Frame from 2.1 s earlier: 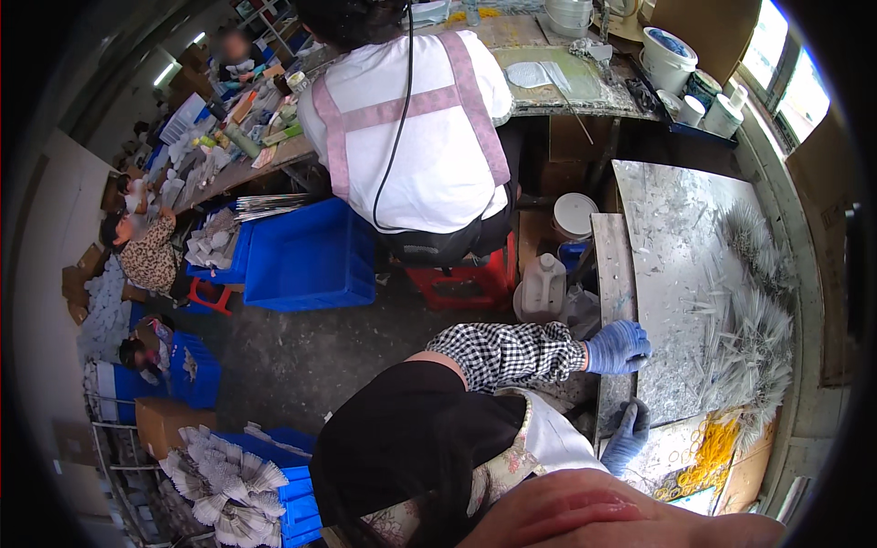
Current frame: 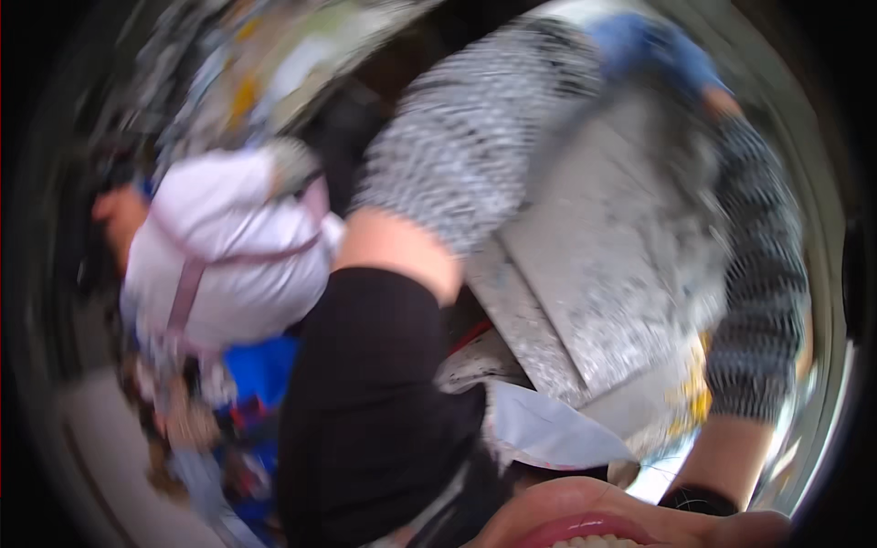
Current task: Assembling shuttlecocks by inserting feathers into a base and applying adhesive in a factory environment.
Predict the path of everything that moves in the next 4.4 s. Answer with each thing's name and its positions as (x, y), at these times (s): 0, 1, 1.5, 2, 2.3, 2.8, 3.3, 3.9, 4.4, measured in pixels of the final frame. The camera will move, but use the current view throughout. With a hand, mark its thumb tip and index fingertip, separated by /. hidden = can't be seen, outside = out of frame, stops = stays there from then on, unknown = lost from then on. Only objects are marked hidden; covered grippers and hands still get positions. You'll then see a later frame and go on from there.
bundle of thin wire brushes: hidden hidden (611, 78) (666, 312) (650, 383) (612, 329) (594, 373) (567, 407) (550, 401)
left hand: (643, 71)/(653, 59) (610, 90)/(616, 69) (580, 92)/(578, 83) (666, 346)/(692, 316) (653, 405)/(671, 385) (623, 306)/(639, 307) (611, 370)/(628, 359) (580, 408)/(599, 400) (570, 390)/(585, 388)
right hand: (650, 46)/(645, 39) (642, 47)/(639, 36) (656, 46)/(636, 24) (595, 357)/(695, 308) (604, 380)/(671, 359) (604, 387)/(642, 372) (602, 426)/(614, 417) (581, 409)/(599, 396) (595, 421)/(613, 403)

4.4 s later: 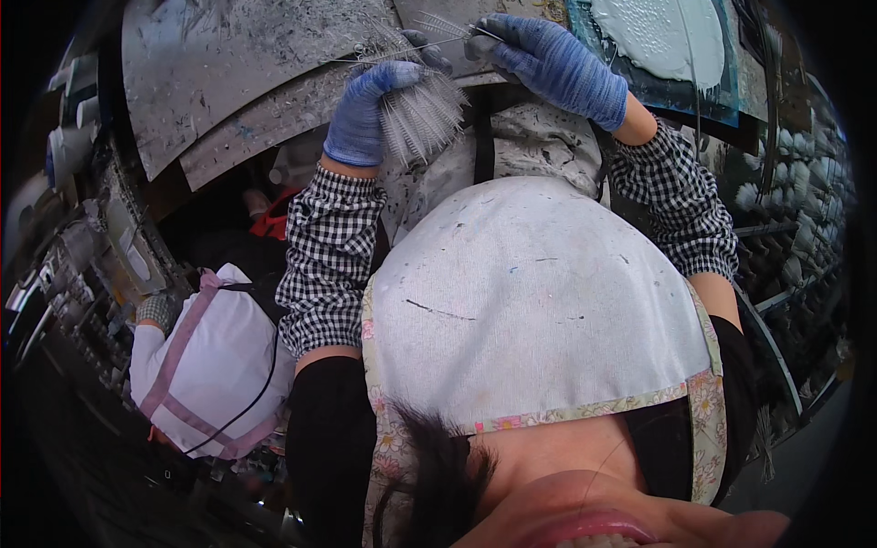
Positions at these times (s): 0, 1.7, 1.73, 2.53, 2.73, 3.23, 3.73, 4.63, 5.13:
bundle of thin wire brushes: (411, 99) (448, 154) (451, 151) (416, 135) (425, 133) (440, 137) (456, 133) (411, 121) (439, 132)
left hand: (401, 70)/(423, 55) (462, 141)/(486, 116) (462, 140)/(485, 116) (411, 117)/(420, 87) (429, 112)/(432, 80) (460, 127)/(451, 88) (479, 126)/(482, 97) (398, 97)/(401, 61) (437, 108)/(431, 77)
right hand: (482, 49)/(475, 27) (530, 88)/(515, 71) (512, 105)/(498, 87) (463, 127)/(449, 103) (462, 125)/(453, 104) (492, 128)/(491, 117) (503, 87)/(492, 68) (452, 128)/(443, 107) (476, 145)/(470, 126)

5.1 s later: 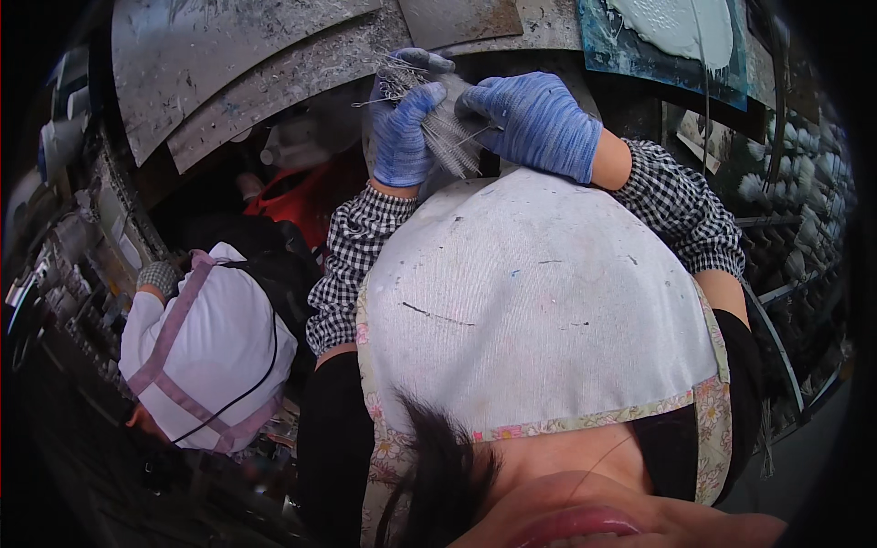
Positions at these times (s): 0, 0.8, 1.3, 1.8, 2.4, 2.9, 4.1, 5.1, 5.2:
bundle of thin wire brushes: (436, 116) (346, 176) (237, 185) (270, 178) hidden hidden outside (389, 1) outside
left hand: (433, 91)/(426, 59) (381, 191)/(371, 168) (247, 210)/(232, 194) (308, 153)/(292, 128) (325, 156)/(319, 126) (306, 190)/(288, 164) outside (400, 34)/outside (384, 69)/outside
right hand: (476, 130)/(469, 110) (359, 157)/(334, 166) (282, 141)/(263, 133) (230, 215)/(242, 210) (232, 272)/(220, 251) (293, 330)/(280, 304) (343, 7)/outside (402, 18)/outside (368, 53)/outside

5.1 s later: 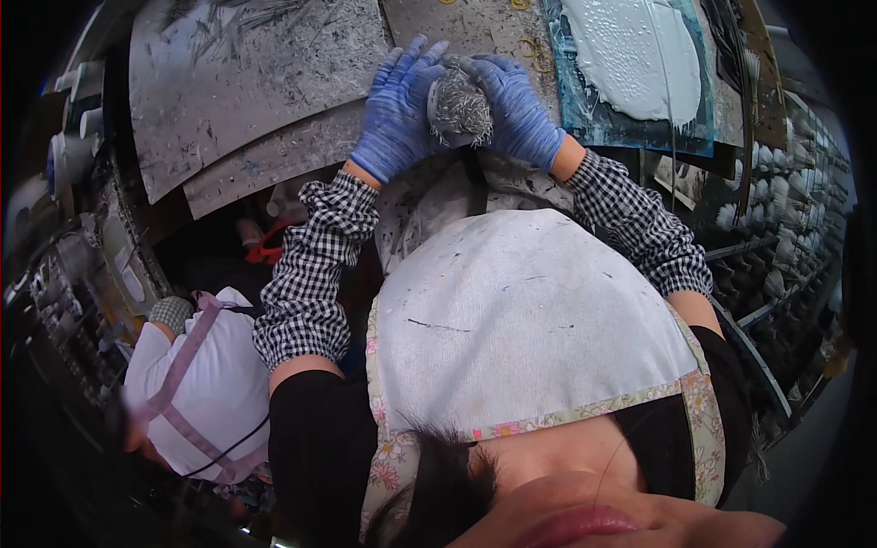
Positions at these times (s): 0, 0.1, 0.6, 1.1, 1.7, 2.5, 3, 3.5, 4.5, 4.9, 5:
bundle of thin wire brushes: (459, 107) (464, 111) (463, 137) (471, 142) (477, 158) (500, 100) (459, 61) (464, 78) (412, 87) (382, 94) (371, 100)
left hand: (467, 126)/(459, 54) (483, 160)/(455, 72) (474, 176)/(464, 160) (472, 181)/(466, 163) (510, 212)/(488, 166) (508, 172)/(544, 99) (486, 69)/(475, 49) (461, 63)/(456, 33) (479, 98)/(472, 54) (343, 76)/(357, 65) (332, 84)/(351, 70)
right hand: (466, 115)/(457, 58) (463, 149)/(464, 75) (466, 165)/(456, 150) (485, 174)/(475, 152) (462, 204)/(462, 154) (483, 176)/(461, 116) (486, 57)/outside (357, 143)/(318, 105) (336, 145)/(284, 96) (440, 64)/(427, 41) (438, 116)/(425, 92)

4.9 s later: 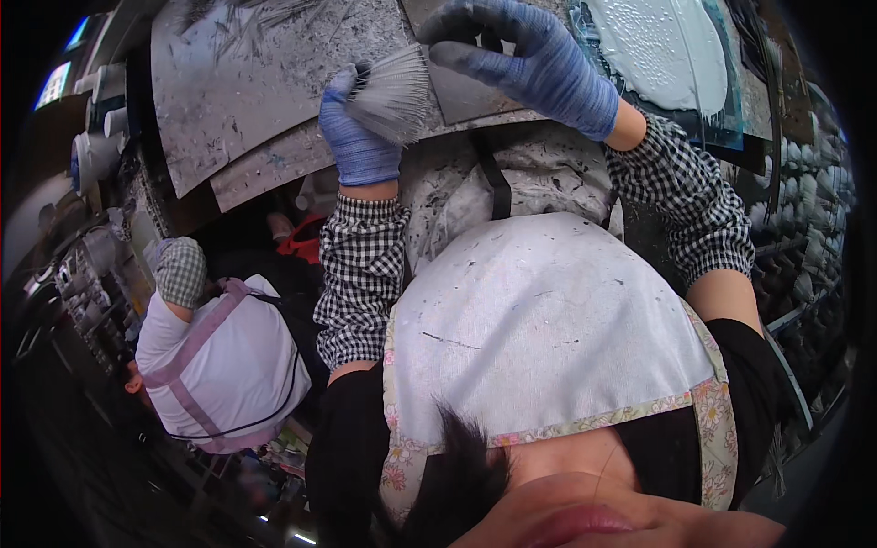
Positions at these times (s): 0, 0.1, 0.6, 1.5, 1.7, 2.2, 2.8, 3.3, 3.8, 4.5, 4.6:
bundle of thin wire brushes: (386, 93) (377, 100) (376, 100) (389, 91) (360, 93) (437, 50) (450, 93) (466, 94) (458, 70) hidden hidden
left hand: (345, 78)/(359, 67) (336, 86)/(355, 71) (339, 94)/(356, 75) (362, 79)/(363, 70) (329, 83)/(331, 78) (496, 56)/(469, 21) (496, 101)/(487, 67) (525, 120)/(502, 39) (492, 67)/(474, 38) (512, 79)/(493, 47) (506, 108)/(481, 53)
right hand: (433, 58)/(420, 36) (437, 111)/(423, 87) (433, 121)/(433, 93) (448, 121)/(460, 113) (490, 108)/(500, 105) (496, 86)/outside (454, 141)/(441, 34) (475, 171)/(441, 87) (461, 111)/(450, 32) (379, 77)/(335, 24) (380, 135)/(327, 84)

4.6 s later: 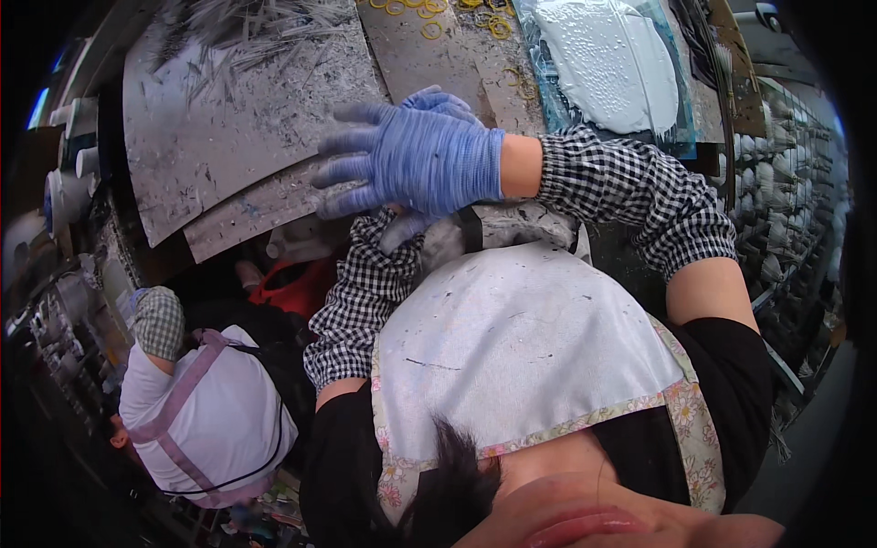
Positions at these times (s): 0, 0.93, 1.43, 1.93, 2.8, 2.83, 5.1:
left hand: (470, 148)/(444, 95) (449, 141)/(425, 93) (466, 141)/(422, 79) (472, 171)/(434, 98) (480, 106)/(445, 68) (469, 97)/(431, 61) (471, 133)/(459, 109)
right hand: (356, 185)/(304, 135) (343, 213)/(275, 143) (430, 137)/(418, 66) (439, 185)/(427, 78) (426, 155)/(419, 79) (425, 149)/(417, 79) (354, 142)/(336, 115)

